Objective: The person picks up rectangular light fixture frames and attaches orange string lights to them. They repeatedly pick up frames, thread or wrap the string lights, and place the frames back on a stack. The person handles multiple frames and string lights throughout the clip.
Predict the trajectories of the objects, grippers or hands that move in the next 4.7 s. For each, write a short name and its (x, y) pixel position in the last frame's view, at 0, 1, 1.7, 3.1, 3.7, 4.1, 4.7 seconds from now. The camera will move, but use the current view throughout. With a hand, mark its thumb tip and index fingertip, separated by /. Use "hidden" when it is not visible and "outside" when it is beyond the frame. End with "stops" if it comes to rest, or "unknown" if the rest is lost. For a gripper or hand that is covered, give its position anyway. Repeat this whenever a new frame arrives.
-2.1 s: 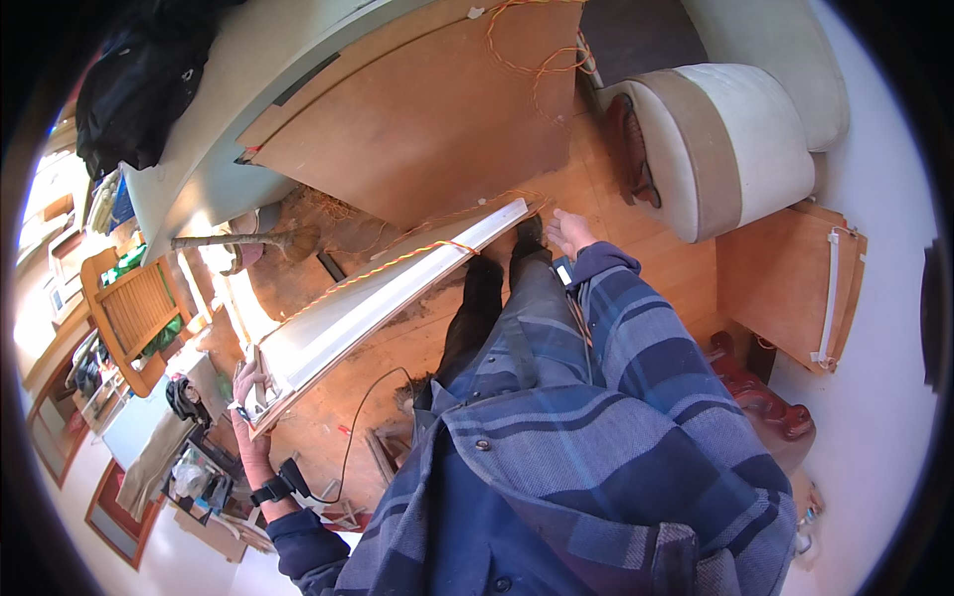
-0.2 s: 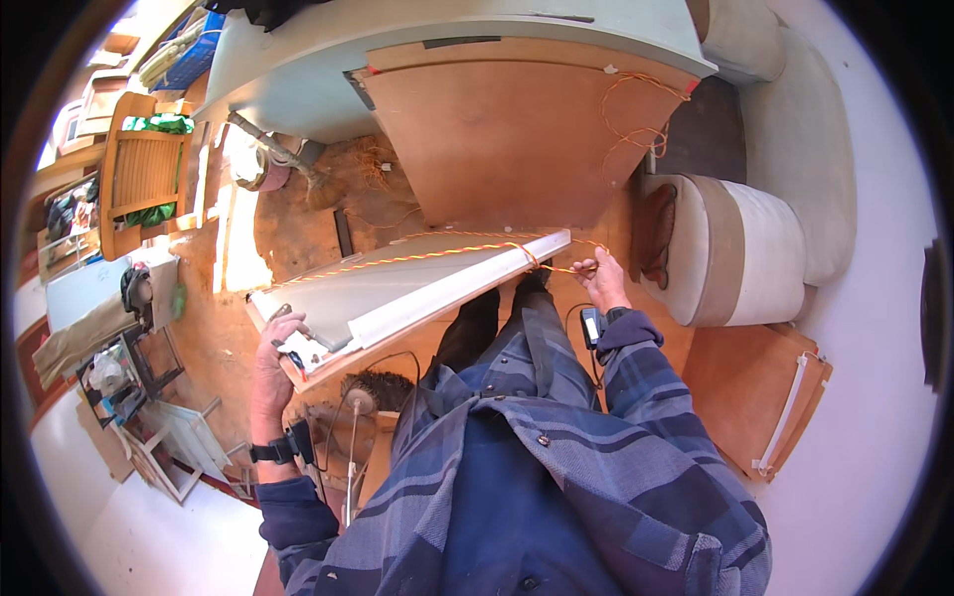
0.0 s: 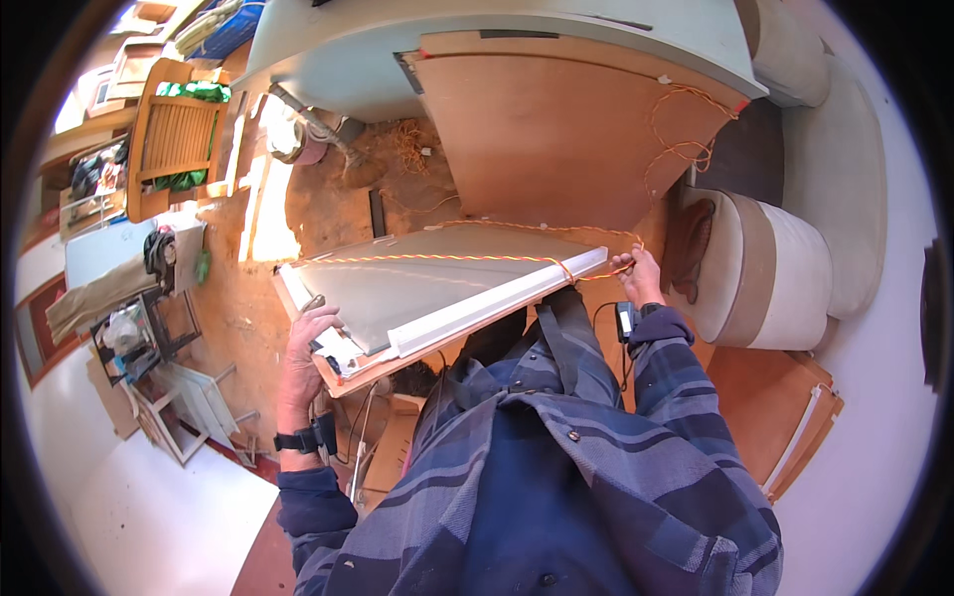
wooden panel with white light tubes: (435, 283) (470, 243) (455, 236) (453, 253) (435, 285) (408, 302) (398, 311)
orange twisted cord with white plug: (549, 261) (577, 188) (564, 197) (569, 236) (569, 251) (486, 267) (462, 273)
left hand: (328, 337)/(339, 327) (316, 270)/(326, 253) (305, 288)/(317, 277) (344, 267)/(341, 249) (383, 336)/(380, 319) (383, 350)/(393, 339) (386, 348)/(401, 334)
right hand: (633, 247)/(631, 245) (567, 257)/(591, 225) (549, 249)/(570, 217) (655, 247)/(659, 261) (579, 196)/(583, 198) (520, 272)/(527, 270) (491, 296)/(494, 281)

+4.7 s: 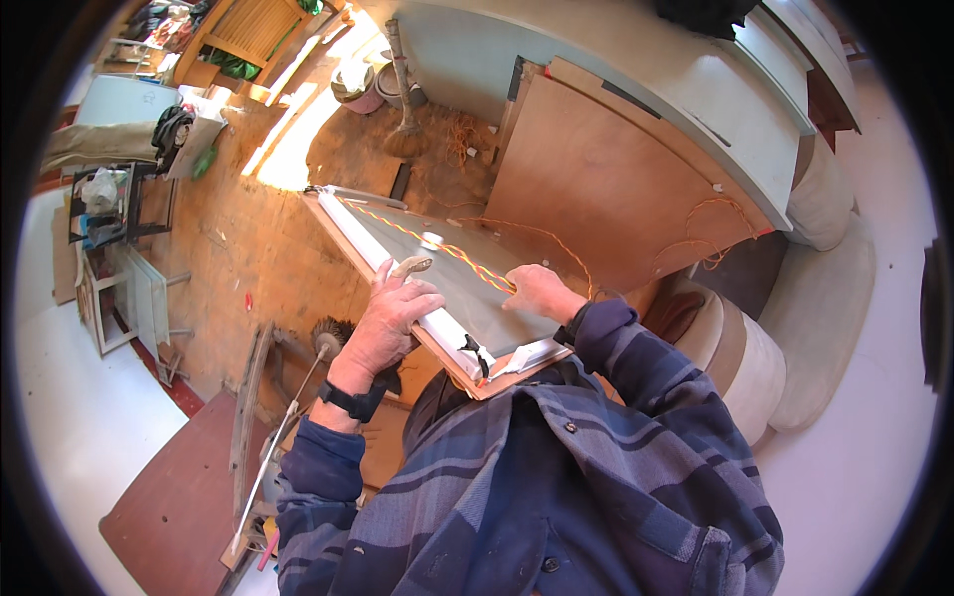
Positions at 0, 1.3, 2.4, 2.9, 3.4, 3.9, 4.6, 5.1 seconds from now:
wooden panel with white light tubes: (444, 283) (474, 277) (458, 279) (457, 278) (444, 266) (487, 273) (560, 321) (573, 324)
orange twisted cord with white plug: (492, 274) (585, 250) (545, 288) (476, 271) (479, 260) (532, 262) (585, 322) (595, 334)
left hand: (415, 313)/(439, 305) (460, 301)/(481, 292) (399, 303)/(404, 288) (411, 317)/(419, 298) (436, 302)/(455, 283) (556, 329)/(562, 321) (606, 392)/(616, 385) (606, 394)/(617, 379)
right hand: (511, 304)/(517, 292) (705, 134)/(678, 142) (637, 244)/(635, 242) (512, 290)/(524, 292) (521, 279)/(533, 290) (593, 301)/(603, 309) (625, 365)/(631, 364) (635, 365)/(629, 353)

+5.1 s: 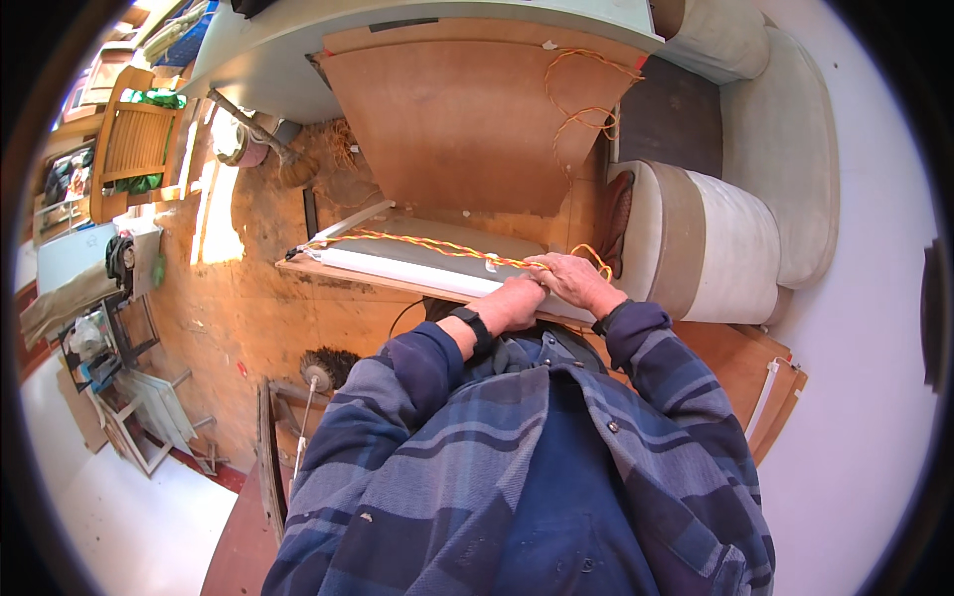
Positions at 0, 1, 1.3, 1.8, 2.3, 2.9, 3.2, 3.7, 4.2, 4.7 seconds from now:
wooden panel with white light tubes: (447, 256) (456, 274) stops
orange twisted cord with white plug: (484, 256) (490, 275) (494, 287) (494, 283) (488, 282) (481, 281) (482, 279) (491, 281) (487, 284) (478, 281)
left hand: (534, 316)/(543, 295) (490, 244)/(489, 242) (485, 287)/(483, 286) (483, 283)/(482, 277) (477, 255)/(469, 231) (449, 278)/(461, 264) (449, 272)/(456, 264) (468, 271)/(486, 255) (467, 270)/(481, 267) (461, 295)/(471, 285)
right hand: (537, 269)/(532, 261) (530, 280)/(528, 301) (539, 280)/(528, 276) (523, 287)/(525, 288) (514, 297)/(514, 295) (518, 292)/(504, 284) (520, 294)/(506, 283) (522, 291)/(509, 292) (520, 286)/(509, 295) (508, 278)/(507, 278)

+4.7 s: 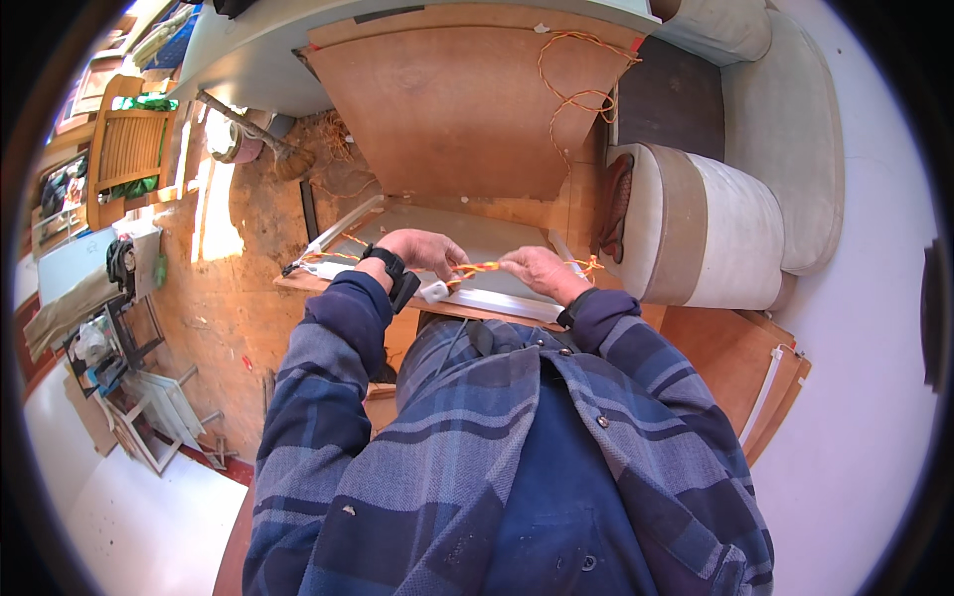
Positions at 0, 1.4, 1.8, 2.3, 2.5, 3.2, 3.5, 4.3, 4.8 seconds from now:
wooden panel with white light tubes: (447, 253) (443, 253) (436, 242) (455, 264) (457, 262) (459, 278) (468, 293) (517, 371) (547, 385)
orange twisted cord with white plug: (477, 268) (457, 229) stops
left hand: (457, 285)/(467, 275) (283, 245)/(294, 249) (296, 220)/(299, 245) (317, 254)/(312, 270) (312, 257)/(303, 272) (306, 255)/(295, 275) (312, 253)/(299, 263) (541, 279)/(525, 257) (644, 337)/(643, 323)
right hand: (504, 267)/(503, 267) (607, 279)/(597, 284) (598, 274)/(598, 292) (585, 309)/(592, 317) (584, 306)/(589, 313) (579, 339)/(582, 344) (590, 369)/(584, 374) (476, 482)/(471, 481) (440, 477)/(431, 470)

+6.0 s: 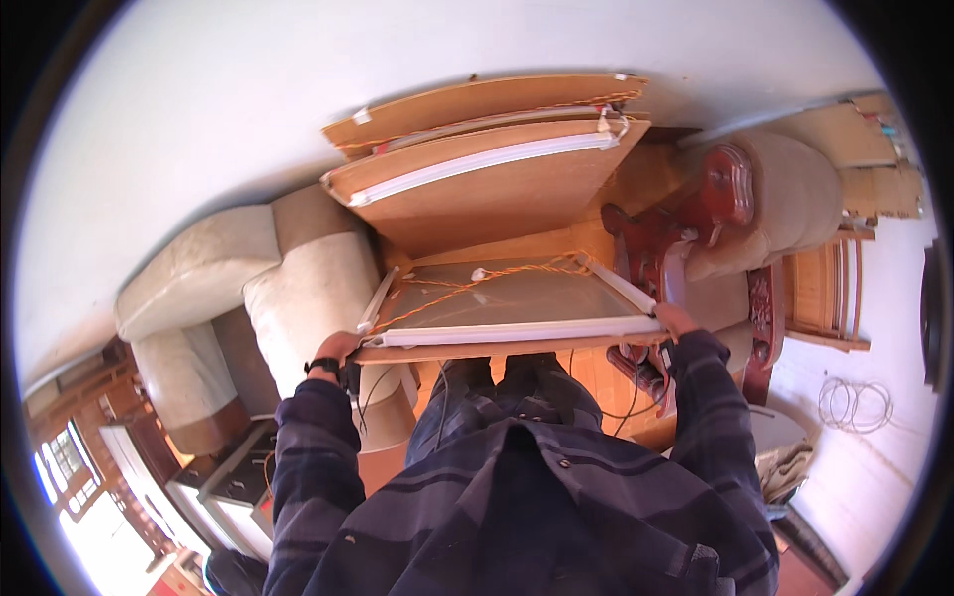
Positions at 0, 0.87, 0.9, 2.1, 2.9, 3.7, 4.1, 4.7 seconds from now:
wooden panel with white light tubes: (499, 305) (497, 230) (498, 227) (460, 258) stops
left hand: (363, 337)/(356, 349) (330, 261)/(338, 275) (329, 256)/(338, 271) (400, 411)/(408, 416) (512, 502)/(518, 497) (593, 493)/(594, 489) (530, 542)/(532, 534) (552, 536)/(555, 528)
right hand: (655, 316)/(655, 315) (635, 182)/(631, 205) (641, 175)/(634, 200) (646, 169)/(632, 183) (491, 269)/(497, 267) (364, 472)/(365, 464) (325, 518)/(313, 514) (315, 525)/(303, 520)

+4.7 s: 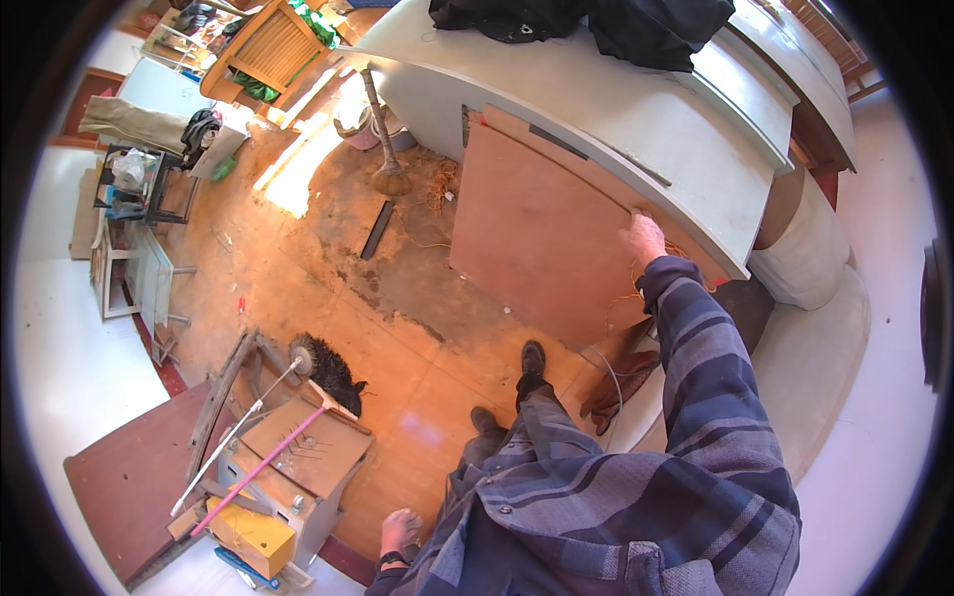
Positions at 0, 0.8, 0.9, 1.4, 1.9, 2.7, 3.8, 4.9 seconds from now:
wooden panel with white light tubes: (555, 235) (496, 287) (483, 302) (487, 354) (482, 357) (489, 349) (519, 300) (501, 330)
orange twisted cord with white plug: (659, 268) (651, 362) (631, 384) (595, 421) (588, 425) (630, 456) (726, 571) (369, 257)
left hand: (408, 511)/(411, 510) (347, 381)/(348, 381) (339, 336)/(342, 334) (415, 368)/(436, 349) (407, 357)/(431, 351) (419, 332)/(438, 330) (464, 268)/(472, 262) (484, 335)/(477, 327)
right hand: (621, 232)/(635, 216) (570, 334)/(576, 331) (547, 367)/(554, 363) (502, 412)/(509, 411) (589, 461)/(599, 450) (660, 502)/(666, 500) outside (309, 280)/(318, 255)

